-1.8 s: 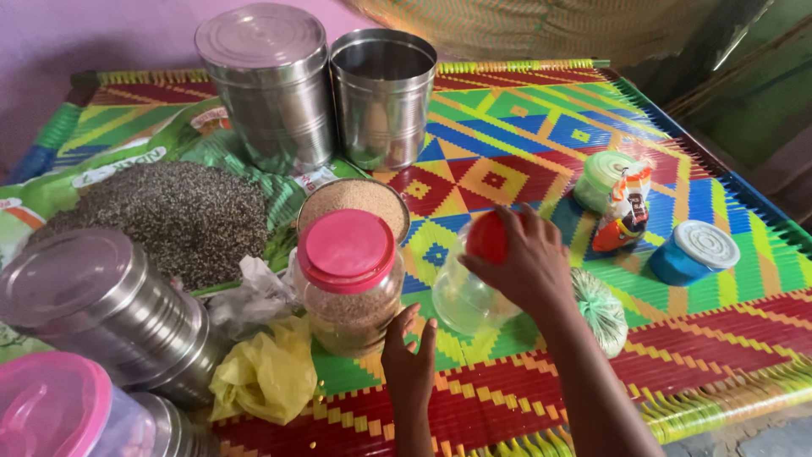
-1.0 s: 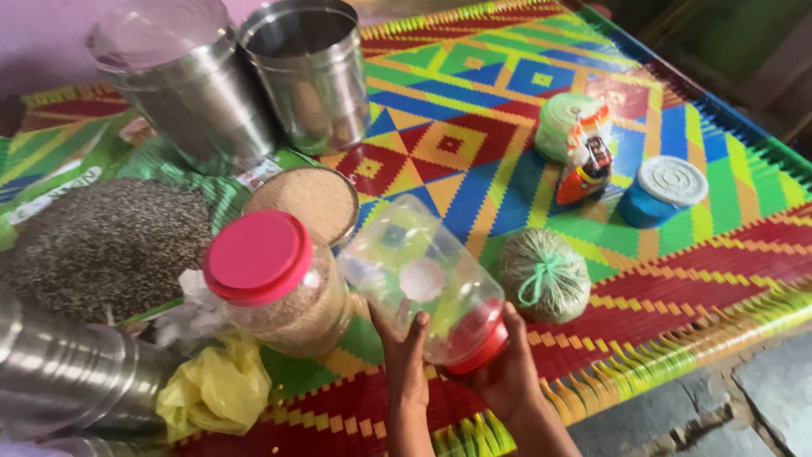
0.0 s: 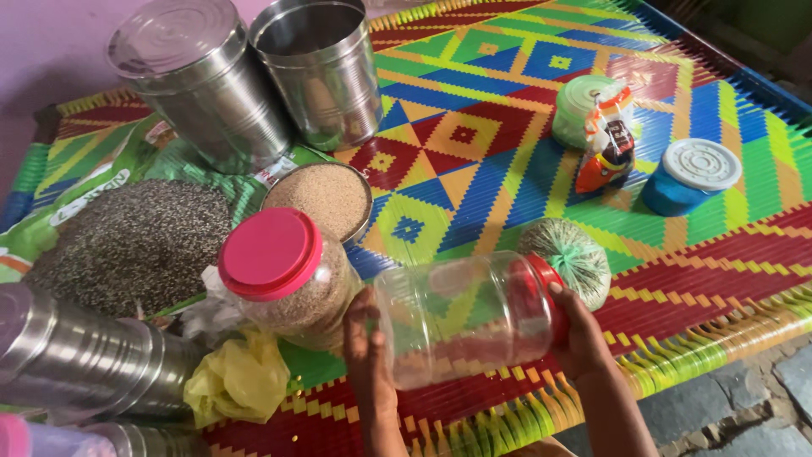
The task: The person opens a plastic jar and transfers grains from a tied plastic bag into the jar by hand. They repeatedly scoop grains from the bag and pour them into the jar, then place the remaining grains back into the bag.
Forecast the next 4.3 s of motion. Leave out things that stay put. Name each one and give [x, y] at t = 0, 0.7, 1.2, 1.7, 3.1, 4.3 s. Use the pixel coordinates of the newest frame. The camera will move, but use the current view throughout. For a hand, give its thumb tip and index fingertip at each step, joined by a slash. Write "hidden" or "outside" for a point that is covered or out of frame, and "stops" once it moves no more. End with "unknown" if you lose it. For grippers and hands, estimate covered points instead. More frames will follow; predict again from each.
clear plastic jar: [457, 319] [484, 315] [490, 315] [488, 314] [498, 315] [481, 311]
red jar lid: [543, 302] [568, 299] [584, 299] [580, 297] [608, 299] [586, 296]
left hand: [382, 331]/[376, 306] [433, 341]/[397, 275] [440, 340]/[397, 273] [423, 332]/[395, 272] [429, 366]/[396, 274] [411, 353]/[383, 276]
right hand: [557, 284]/[535, 280] [589, 284]/[564, 275] [600, 292]/[582, 254] [598, 296]/[582, 250] [623, 281]/[602, 245] [599, 281]/[588, 240]

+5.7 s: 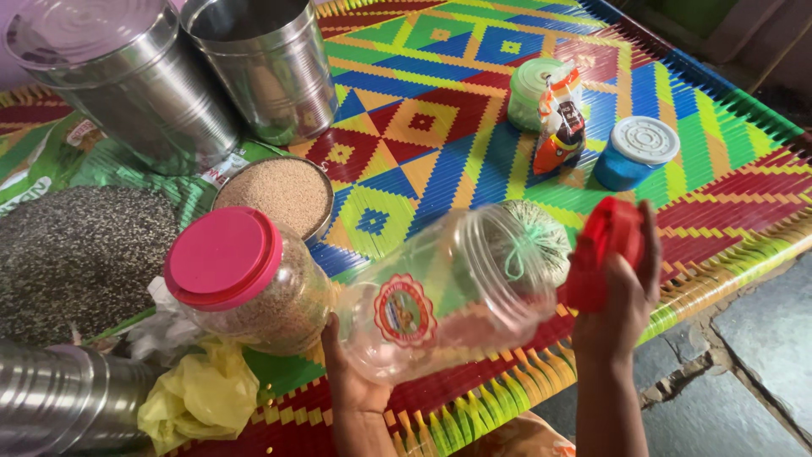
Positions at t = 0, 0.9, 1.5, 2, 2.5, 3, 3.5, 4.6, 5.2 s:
clear plastic jar: [438, 296] [445, 263] [432, 243] [381, 210] stops
red jar lid: [603, 251] [579, 280] stops
green plastic bag of grains: [527, 244] [527, 244] [527, 244] [527, 244] [509, 236] [511, 236] [488, 261] [372, 347] [394, 340]
left hand: [329, 320]/[352, 290] [345, 306]/[374, 272] [368, 294]/[341, 276] [372, 297]/[354, 276] [379, 297]/[374, 286] [413, 302]/[406, 292] [409, 300]/[405, 290] [356, 324]/[348, 319] [393, 337]/[383, 333]
right hand: [609, 255]/[644, 209] [520, 296]/[522, 232] [430, 287]/[460, 224] [427, 300]/[423, 252] [501, 265]/[515, 258] [503, 261]/[515, 260] [464, 271]/[464, 284] [407, 353]/[403, 332] [411, 320]/[410, 312]

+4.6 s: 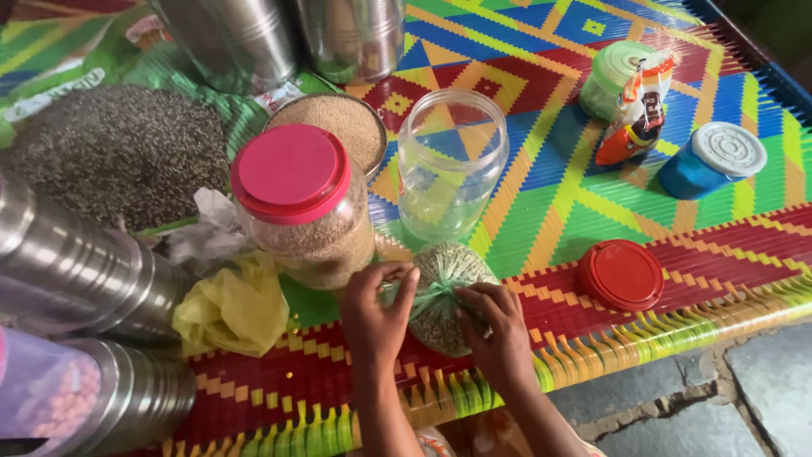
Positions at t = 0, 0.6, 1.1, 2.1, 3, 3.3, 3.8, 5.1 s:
green plastic bag of grains: [447, 296] [456, 297] [450, 295] [456, 297] [454, 295] [455, 300] [455, 297] [463, 293]
left hand: [414, 276]/[407, 270] [444, 296]/[435, 290] [412, 272]/[405, 270] [440, 293]/[438, 270] [432, 269]/[421, 266] [416, 265]/[418, 266] [392, 274]/[380, 273] [423, 267]/[407, 239]
right hand: [460, 313]/[459, 292] [466, 283]/[466, 275] [458, 284]/[457, 274] [471, 276]/[463, 279] [450, 297]/[458, 286] [474, 278]/[468, 287] [495, 266]/[482, 260] [446, 367]/[430, 367]

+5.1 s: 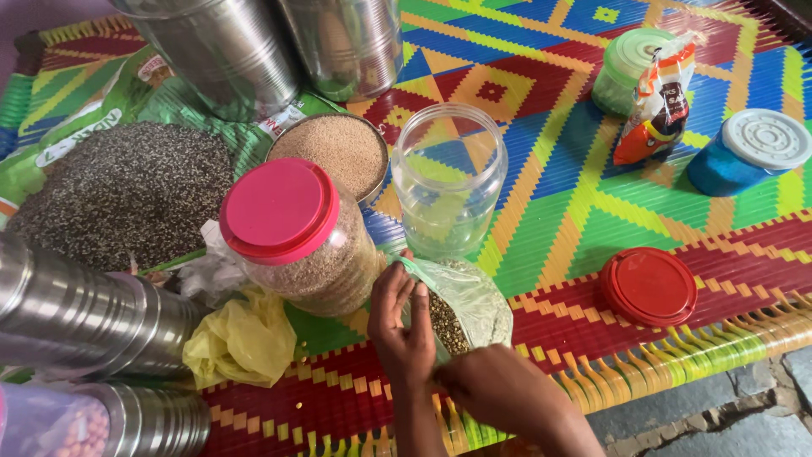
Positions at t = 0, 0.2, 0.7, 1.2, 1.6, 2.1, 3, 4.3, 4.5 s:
left hand: [419, 286]/[401, 257] [412, 286]/[393, 252] [409, 285]/[394, 251] [425, 284]/[418, 276] [420, 301]/[420, 294] [438, 291]/[436, 285] [446, 302]/[441, 269] [423, 287]/[422, 281] [416, 285]/[416, 282]
right hand: [450, 390]/[434, 390] [449, 413]/[439, 415] [455, 325]/[449, 291] [471, 317]/[476, 272] [467, 341]/[460, 316] [463, 346]/[452, 334] [478, 307]/[478, 281] [489, 318]/[474, 286] [481, 330]/[466, 305]

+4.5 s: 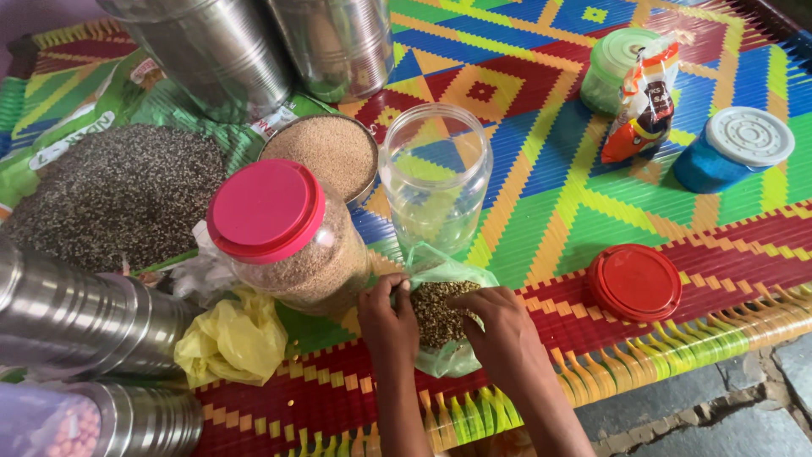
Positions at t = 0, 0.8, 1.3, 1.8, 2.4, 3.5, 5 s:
green plastic bag of grains: [445, 315] [452, 331] [440, 317] [447, 317] [443, 317] [441, 319] [434, 314]
left hand: [405, 283]/[405, 281] [417, 286]/[408, 285] [377, 289]/[389, 304] [380, 293]/[384, 291] [385, 288]/[381, 276] [413, 306]/[421, 276] [466, 315]/[456, 291]
right hand: [467, 326]/[452, 302] [484, 339]/[512, 353] [501, 271]/[493, 273] [512, 275]/[508, 271] [508, 272]/[524, 254] [455, 306]/[447, 287] [472, 298]/[454, 282]

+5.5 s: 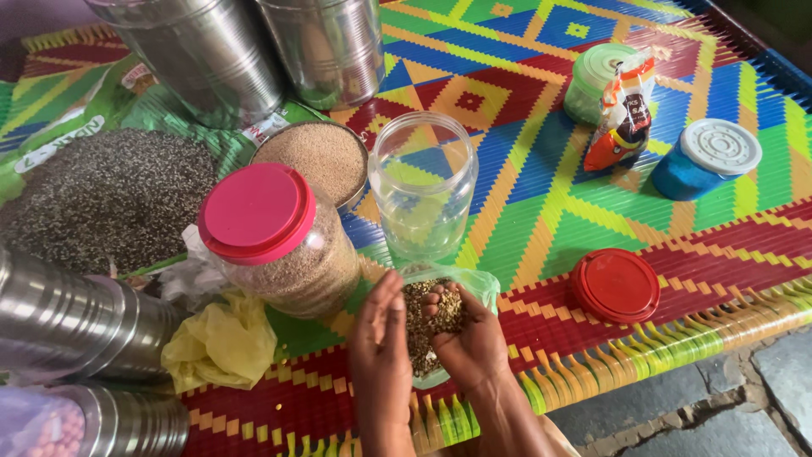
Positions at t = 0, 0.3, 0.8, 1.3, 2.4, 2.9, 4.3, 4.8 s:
clear plastic jar: [422, 189] [422, 189] [431, 195] [398, 216] [416, 211] stops
handful of grains: [444, 310] [445, 312] [450, 310] [462, 313] [439, 229] [390, 230] stops
left hand: [397, 295]/[395, 270] [388, 293]/[382, 267] [444, 206]/[388, 142] [428, 270]/[398, 263] [435, 288]/[426, 285] [424, 276]/[406, 273] [422, 271]/[399, 266] [419, 268]/[397, 265]
right hand: [461, 286]/[450, 282] [461, 289]/[446, 278] [467, 289]/[453, 278] [480, 289]/[464, 278] [449, 204]/[437, 203] [452, 238]/[437, 222] [418, 291]/[424, 286] [440, 262]/[434, 283]

